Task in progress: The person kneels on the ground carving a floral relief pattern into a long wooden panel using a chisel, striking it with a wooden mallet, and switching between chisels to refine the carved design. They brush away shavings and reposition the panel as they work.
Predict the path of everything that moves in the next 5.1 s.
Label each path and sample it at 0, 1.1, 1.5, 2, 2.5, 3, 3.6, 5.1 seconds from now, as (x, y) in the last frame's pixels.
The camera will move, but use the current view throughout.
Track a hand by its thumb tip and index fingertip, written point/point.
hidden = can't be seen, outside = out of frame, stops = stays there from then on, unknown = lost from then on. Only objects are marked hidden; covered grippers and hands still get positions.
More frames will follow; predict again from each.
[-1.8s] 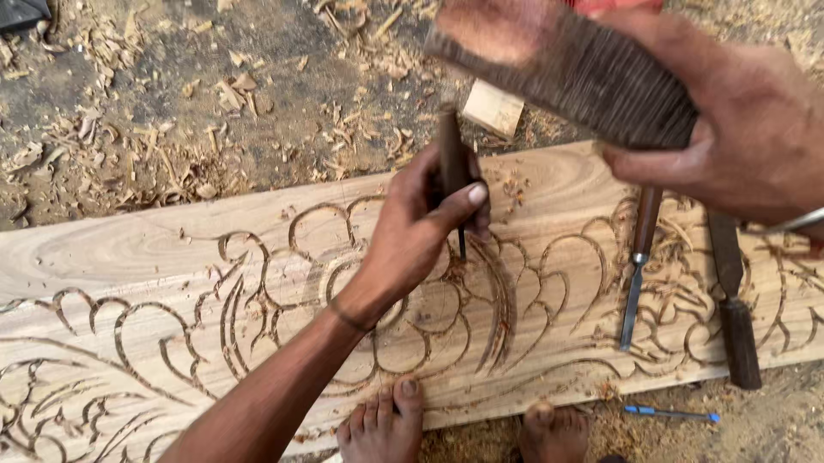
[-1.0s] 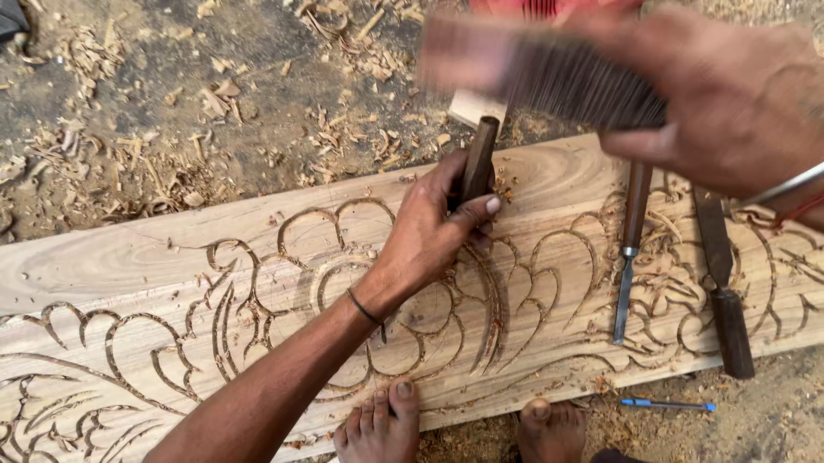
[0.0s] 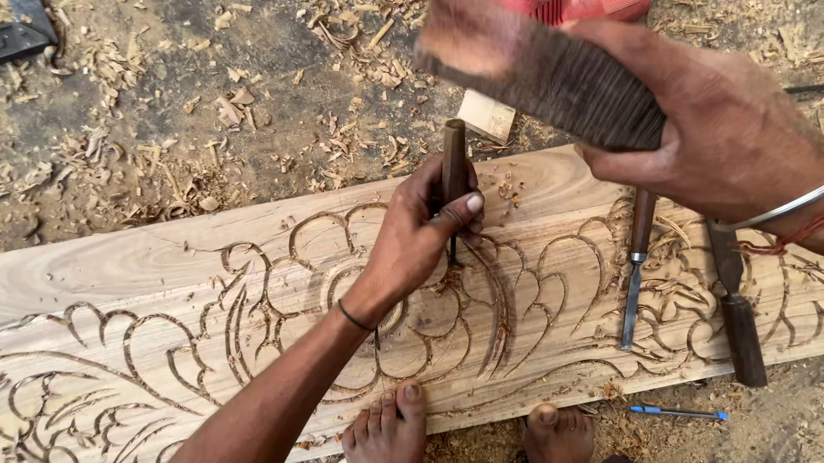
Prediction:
dark wooden mallet: (566, 80) (567, 86) (566, 79) (559, 81) (556, 66) (539, 66) (529, 90) (547, 77)
narrow chisel with dark wooden handle: (455, 190) (467, 199) (448, 189) (470, 194) (464, 194) (467, 197) (455, 220) (446, 212)
left hand: (479, 200)/(473, 187) (490, 218)/(482, 201) (472, 193)/(466, 181) (495, 204)/(485, 178) (487, 206)/(478, 177) (491, 203)/(477, 177) (481, 218)/(472, 205) (471, 206)/(468, 207)
right hand: (591, 149)/(583, 28) (587, 160)/(548, 51) (589, 150)/(578, 42) (583, 147)/(552, 42) (579, 147)/(554, 23) (573, 132)/(533, 26) (569, 155)/(519, 44) (580, 144)/(553, 28)

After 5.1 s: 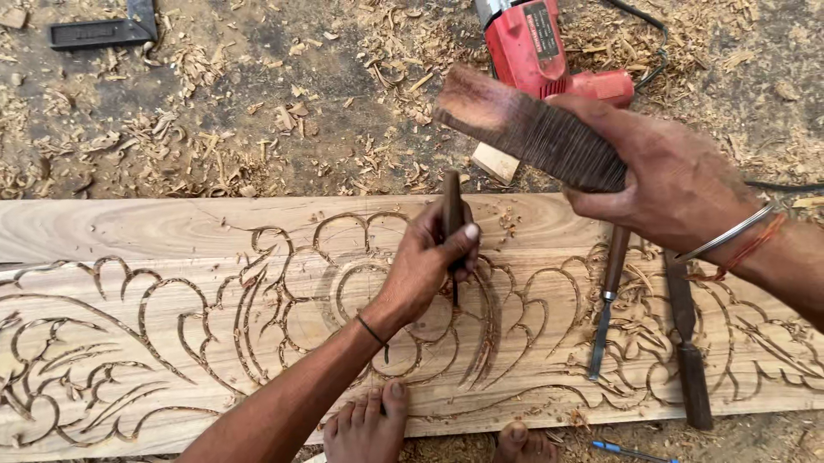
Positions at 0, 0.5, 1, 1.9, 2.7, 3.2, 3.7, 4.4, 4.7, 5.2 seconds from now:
dark wooden mallet: (551, 139) (534, 173) (539, 178) (550, 122) (556, 134) (544, 146) (556, 135) (548, 146) (549, 151) (546, 141)
narrow chisel with dark wooden handle: (453, 235) (463, 242) (466, 255) (457, 225) (448, 223) (475, 221) (467, 224) (469, 226) (454, 215) (468, 225)
left hand: (476, 233)/(472, 235) (487, 243)/(478, 243) (486, 251)/(483, 252) (476, 224)/(471, 223) (466, 220)/(467, 222) (498, 226)/(491, 231) (487, 231)/(486, 232) (490, 230)/(486, 234) (472, 213)/(474, 224) (489, 219)/(485, 231)
right hand: (571, 194)/(560, 104) (561, 209)/(527, 125) (567, 224)/(533, 138) (569, 187)/(558, 86) (573, 199)/(569, 103) (568, 200)/(542, 119) (584, 194)/(563, 107) (576, 199)/(553, 115) (574, 206)/(554, 119) (577, 195)/(556, 110)

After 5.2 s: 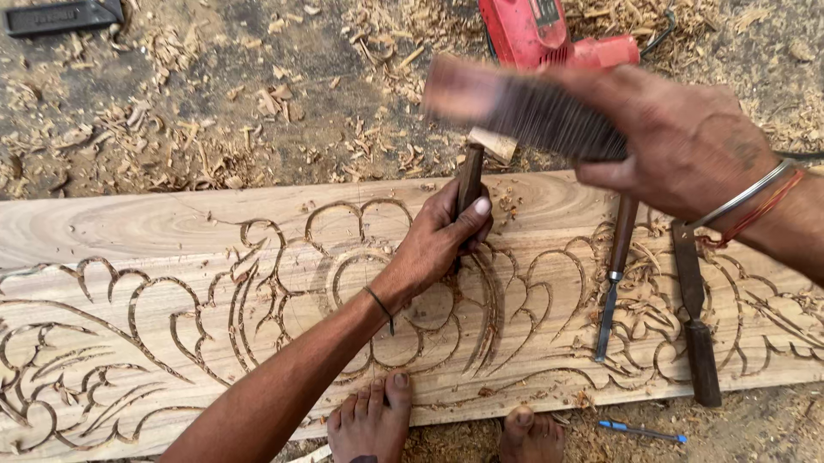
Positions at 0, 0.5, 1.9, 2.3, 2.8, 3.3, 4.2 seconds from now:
dark wooden mallet: (547, 113) (547, 126) (568, 138) (597, 106) (577, 151) (590, 117) (548, 142)
narrow chisel with dark wooden handle: (466, 206) (466, 206) (488, 214) (485, 214) (437, 228) (462, 205) (465, 211)
left hand: (488, 199)/(484, 212) (486, 205)/(485, 215) (507, 217)/(514, 214) (508, 212)/(503, 226) (448, 202)/(462, 227) (477, 191)/(475, 214) (486, 197)/(482, 218)
right hand: (580, 170)/(557, 78) (580, 178)/(552, 87) (596, 180)/(582, 93) (599, 195)/(587, 102) (604, 204)/(593, 116) (603, 182)/(607, 85) (577, 181)/(551, 90)

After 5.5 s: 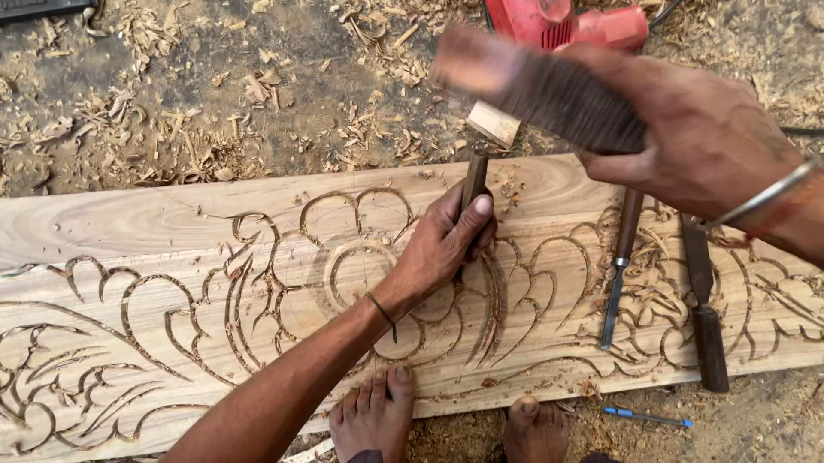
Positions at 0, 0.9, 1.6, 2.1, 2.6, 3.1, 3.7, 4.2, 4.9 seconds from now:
dark wooden mallet: (560, 96) (550, 115) (559, 133) (563, 99) (557, 130) (557, 95) (561, 108) (558, 136) (564, 125)
narrow chisel with dark wooden handle: (469, 213) (469, 205) (453, 207) (454, 198) (467, 215) (456, 209) (456, 206) (467, 225) (447, 292)
left hand: (487, 194)/(489, 212) (490, 193)/(486, 213) (476, 223)/(475, 215) (466, 226)/(467, 194) (477, 243)/(479, 220) (469, 237)/(469, 210) (470, 233)/(470, 212) (483, 248)/(480, 231) (460, 297)/(470, 291)
right hand: (592, 157)/(569, 62) (586, 174)/(561, 71) (591, 187)/(562, 90) (586, 164)/(569, 59) (593, 180)/(563, 79) (583, 169)/(565, 57) (588, 170)/(562, 58) (598, 186)/(560, 84) (593, 186)/(573, 75)

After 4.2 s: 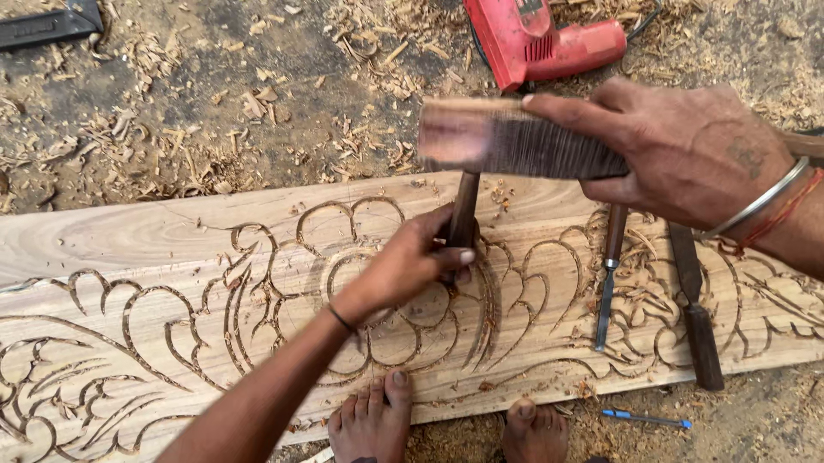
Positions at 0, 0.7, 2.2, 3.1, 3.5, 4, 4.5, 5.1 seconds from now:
dark wooden mallet: (543, 144) (548, 133) (564, 150) (561, 165) (561, 173) (556, 183) (555, 184) (598, 148)
narrow chisel with dark wooden handle: (460, 231) (442, 298) (449, 359) (448, 357) (420, 279) (418, 262) (428, 240) (488, 229)
left hand: (475, 254)/(473, 238) (455, 303)/(464, 296) (427, 302)/(462, 296) (436, 324)/(465, 305) (423, 289)/(445, 265) (420, 276)/(438, 261) (441, 258)/(441, 248) (485, 248)/(481, 240)
right hand: (583, 191)/(542, 95) (579, 191)/(554, 86) (589, 214)/(567, 108) (587, 225)/(566, 123) (585, 234)/(562, 133) (586, 237)/(558, 141) (587, 237)/(560, 143) (611, 219)/(606, 125)

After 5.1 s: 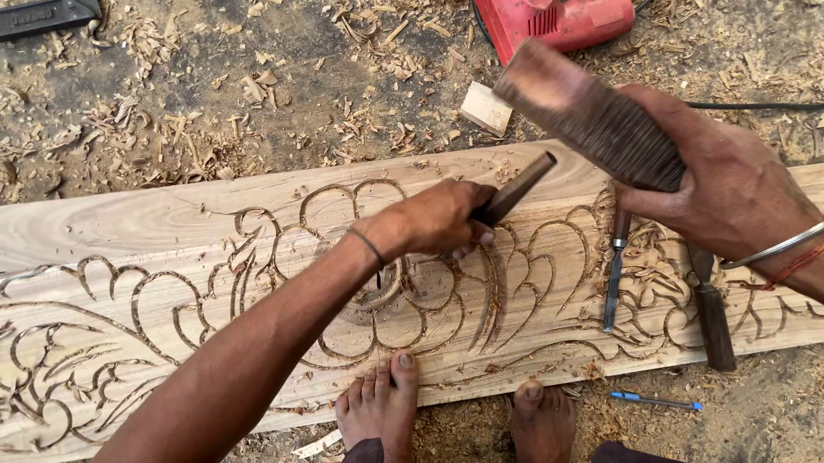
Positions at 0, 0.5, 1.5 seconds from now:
dark wooden mallet: (605, 123) (605, 113) (591, 134)
narrow chisel with dark wooden handle: (493, 211) (474, 208) (435, 307)
left hand: (490, 231)/(486, 223) (475, 229)/(468, 224) (433, 299)/(466, 288)

